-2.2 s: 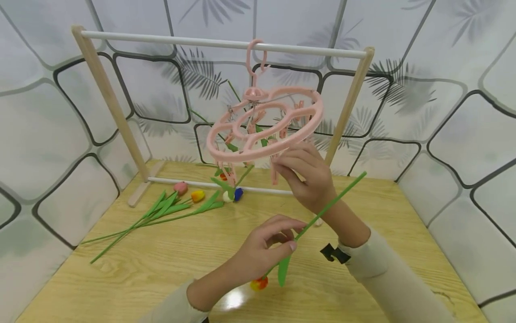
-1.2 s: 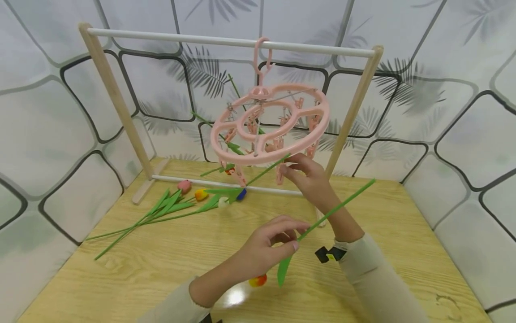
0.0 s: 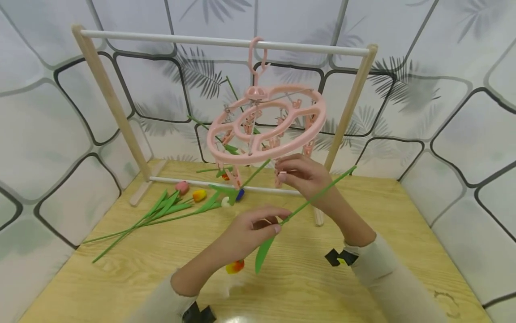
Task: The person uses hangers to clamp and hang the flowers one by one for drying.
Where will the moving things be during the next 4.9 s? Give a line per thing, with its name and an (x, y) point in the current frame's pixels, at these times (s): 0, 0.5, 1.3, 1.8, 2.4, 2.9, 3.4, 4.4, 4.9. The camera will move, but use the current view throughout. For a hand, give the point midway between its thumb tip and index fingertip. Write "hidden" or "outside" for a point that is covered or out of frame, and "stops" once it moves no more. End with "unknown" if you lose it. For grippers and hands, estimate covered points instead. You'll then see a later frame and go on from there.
red-orange tulip: (287, 219) (276, 216) (278, 203) (283, 192) (285, 187) (286, 189) (283, 188) (285, 186) (276, 181)
left hand: (287, 220) (278, 217) (280, 201) (284, 190) (288, 185) (288, 185) (285, 185) (260, 180) (251, 156)

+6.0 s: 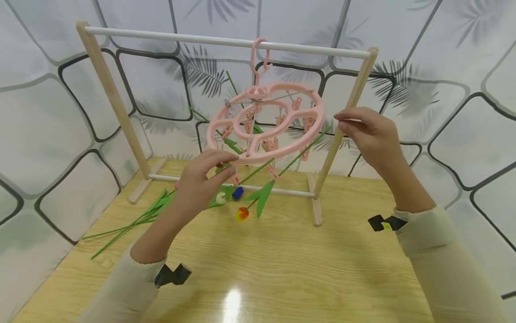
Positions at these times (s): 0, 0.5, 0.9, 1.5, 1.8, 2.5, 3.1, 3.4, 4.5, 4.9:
pink round clip hanger: (264, 120) (265, 121) (263, 120) (258, 122) (259, 122) (258, 123) stops
pink tulip: (142, 217) (142, 217) (142, 217) (142, 217) (142, 217) (142, 217) (138, 224) (139, 224) (152, 236) (164, 250)
left hand: (238, 165) (208, 195) (187, 211) (171, 219) (159, 214) (138, 219) (139, 219) (139, 219) (157, 229) (162, 241)
right hand: (337, 124) (327, 120) (318, 124) (310, 133) (306, 138) (286, 146) (264, 150) (255, 149) stops

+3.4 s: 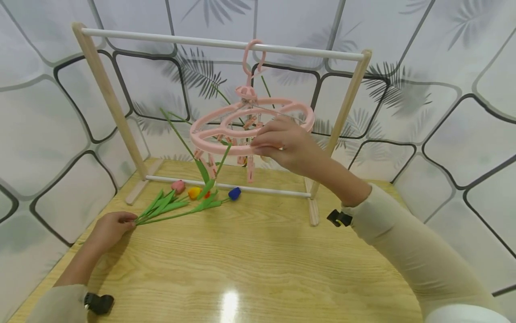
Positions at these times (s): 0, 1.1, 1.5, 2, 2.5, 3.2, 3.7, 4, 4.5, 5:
pink tulip: (139, 220) (153, 228) (164, 241) (185, 243) (218, 235) (250, 219) (266, 213) (270, 209) (271, 210) (281, 204)
left hand: (136, 220) (154, 230) (159, 242) (187, 243) (217, 235) (247, 222) (262, 217) (267, 215) (266, 216) (259, 199)
right hand: (252, 149) (250, 148) (251, 149) (254, 146) (268, 142) (290, 180) (269, 211) (267, 213) (266, 214) (279, 208)

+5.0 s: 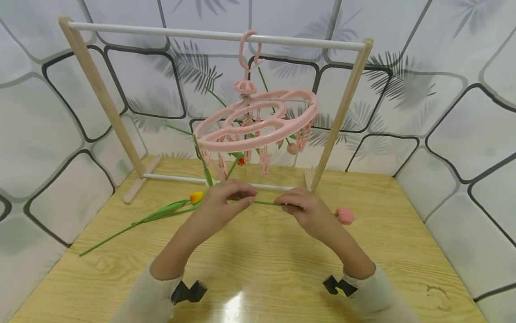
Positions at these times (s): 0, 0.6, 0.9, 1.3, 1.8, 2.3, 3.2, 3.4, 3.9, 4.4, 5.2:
pink tulip: (278, 205) (302, 195) (293, 196) (283, 201) (280, 203) (275, 203) (266, 195) (263, 194) (259, 192) (259, 189) (261, 183)
left hand: (257, 198) (269, 206) (275, 206) (281, 207) (280, 206) (276, 203) (269, 195) (266, 192) (263, 188) (262, 187) (264, 178)
right hand: (277, 206) (301, 196) (291, 200) (284, 202) (282, 200) (304, 178) (269, 160) (262, 155) (261, 158) (261, 160) (263, 161)

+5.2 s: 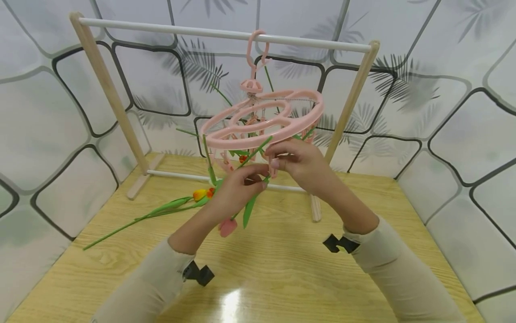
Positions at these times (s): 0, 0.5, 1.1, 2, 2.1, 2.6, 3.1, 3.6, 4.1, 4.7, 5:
left hand: (269, 176) (271, 173) (276, 175) (276, 172) (276, 172) (274, 171) (270, 175) (266, 175) (265, 175) (258, 177) (252, 186)
right hand: (268, 160) (270, 159) (271, 159) (270, 158) (270, 158) (270, 158) (277, 157) (285, 153) (290, 151) (313, 134) (318, 125)

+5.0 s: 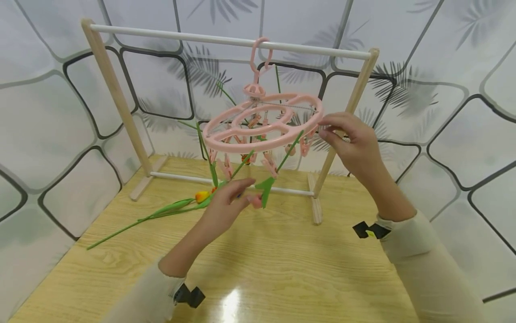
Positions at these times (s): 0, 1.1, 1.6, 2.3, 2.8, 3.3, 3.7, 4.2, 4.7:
yellow tulip: (148, 217) (148, 217) (148, 217) (155, 215) (156, 214) (155, 218) (170, 228) (207, 240) (237, 241)
left hand: (254, 188) (168, 210) (150, 215) (151, 214) (152, 217) (150, 221) (167, 232) (201, 244) (227, 246)
right hand: (319, 129) (301, 132) (302, 134) (301, 134) (301, 134) (300, 135) (299, 135) (304, 132) (326, 131)

